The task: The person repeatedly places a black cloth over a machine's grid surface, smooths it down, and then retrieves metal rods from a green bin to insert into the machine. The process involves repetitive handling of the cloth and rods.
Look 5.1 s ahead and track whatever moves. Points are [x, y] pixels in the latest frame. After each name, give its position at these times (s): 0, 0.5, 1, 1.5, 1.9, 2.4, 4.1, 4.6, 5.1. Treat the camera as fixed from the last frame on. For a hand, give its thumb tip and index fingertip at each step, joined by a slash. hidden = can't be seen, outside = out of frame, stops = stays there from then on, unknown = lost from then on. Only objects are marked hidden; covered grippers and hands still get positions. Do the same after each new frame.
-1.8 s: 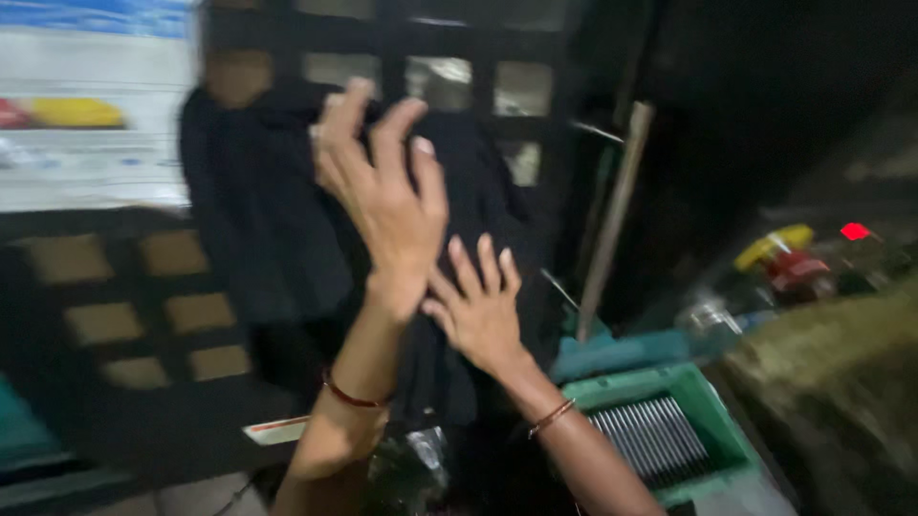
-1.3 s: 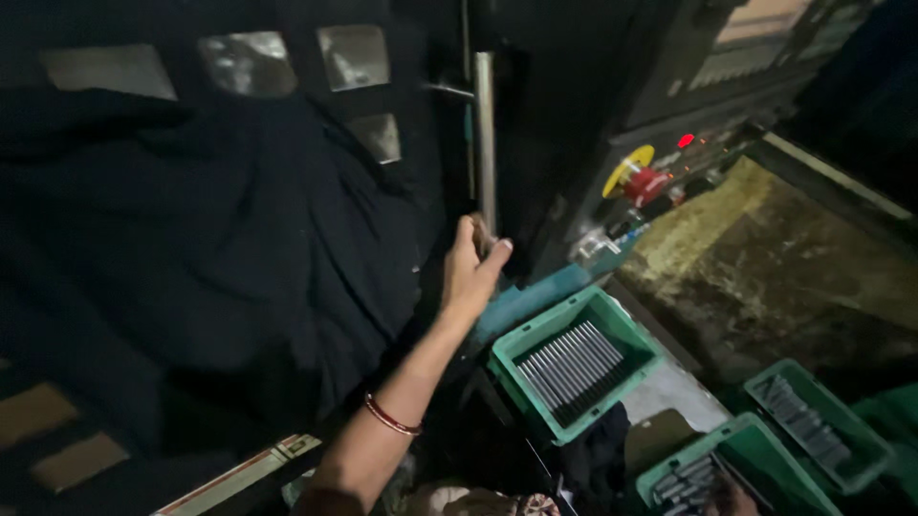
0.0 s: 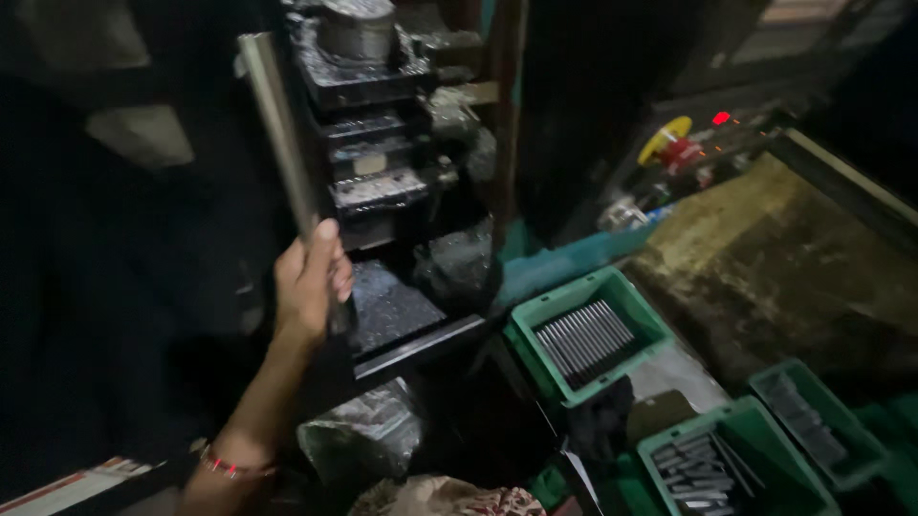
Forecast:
black sliding grid door with steel handle: [151, 215] outside outside outside outside outside outside stops
metal rod: hidden hidden [470, 331] [391, 348] [309, 385] [258, 329] hidden outside hidden
left hand: [328, 225]/[334, 254] [90, 299]/[125, 318] [24, 300]/[36, 320] [19, 296]/[20, 302] outside outside outside unknown
right hand: [695, 455]/[697, 468] [648, 400]/[666, 412] [480, 329]/[483, 308] [385, 337]/[395, 305] [344, 389]/[330, 375] [279, 324]/[275, 317] outside outside outside

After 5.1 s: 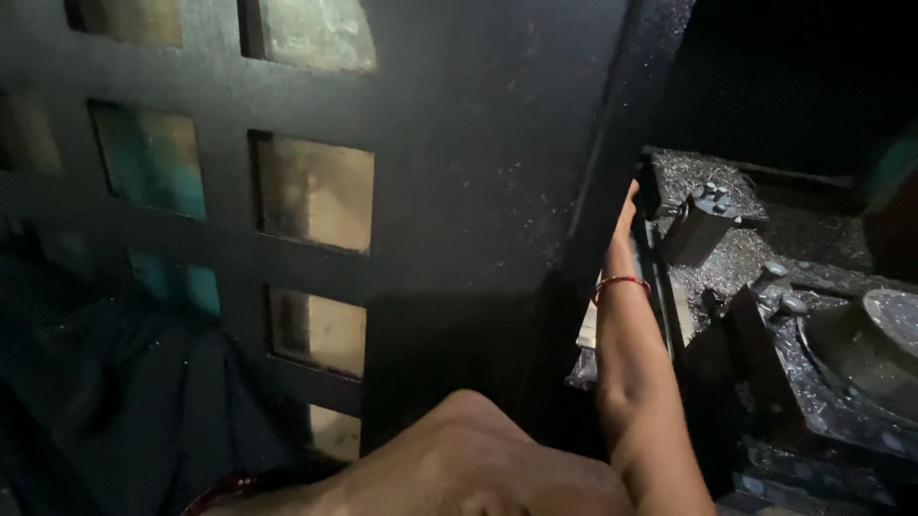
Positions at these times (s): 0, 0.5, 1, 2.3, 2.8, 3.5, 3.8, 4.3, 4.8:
black sliding grid door with steel handle: [373, 229] [373, 229] [373, 229] [373, 229] [373, 229] [373, 229] [277, 383] [440, 485] outside
metal rod: hidden [655, 182] hidden hidden hidden hidden outside outside hidden
right hand: [607, 181]/[608, 187] [659, 174]/[635, 166] [573, 200]/[587, 194] [540, 214]/[552, 205] [543, 215]/[556, 206] [544, 261]/[556, 248] [592, 434]/[600, 399] outside unknown

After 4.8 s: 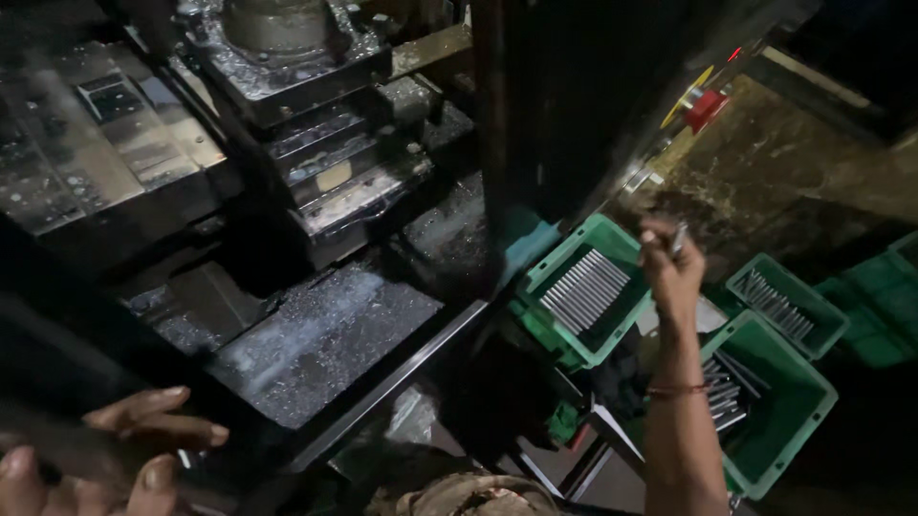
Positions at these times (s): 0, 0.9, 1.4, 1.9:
black sliding grid door with steel handle: [86, 358] [390, 260] [413, 251] [438, 270]
metal rod: [678, 241] [780, 259] [776, 338] [696, 343]
left hand: [163, 432]/[109, 402] [574, 222]/[531, 192] [638, 194]/[630, 151] unknown
right hand: [641, 241]/[640, 230] [745, 269]/[745, 242] [759, 351]/[768, 328] [704, 362]/[702, 341]

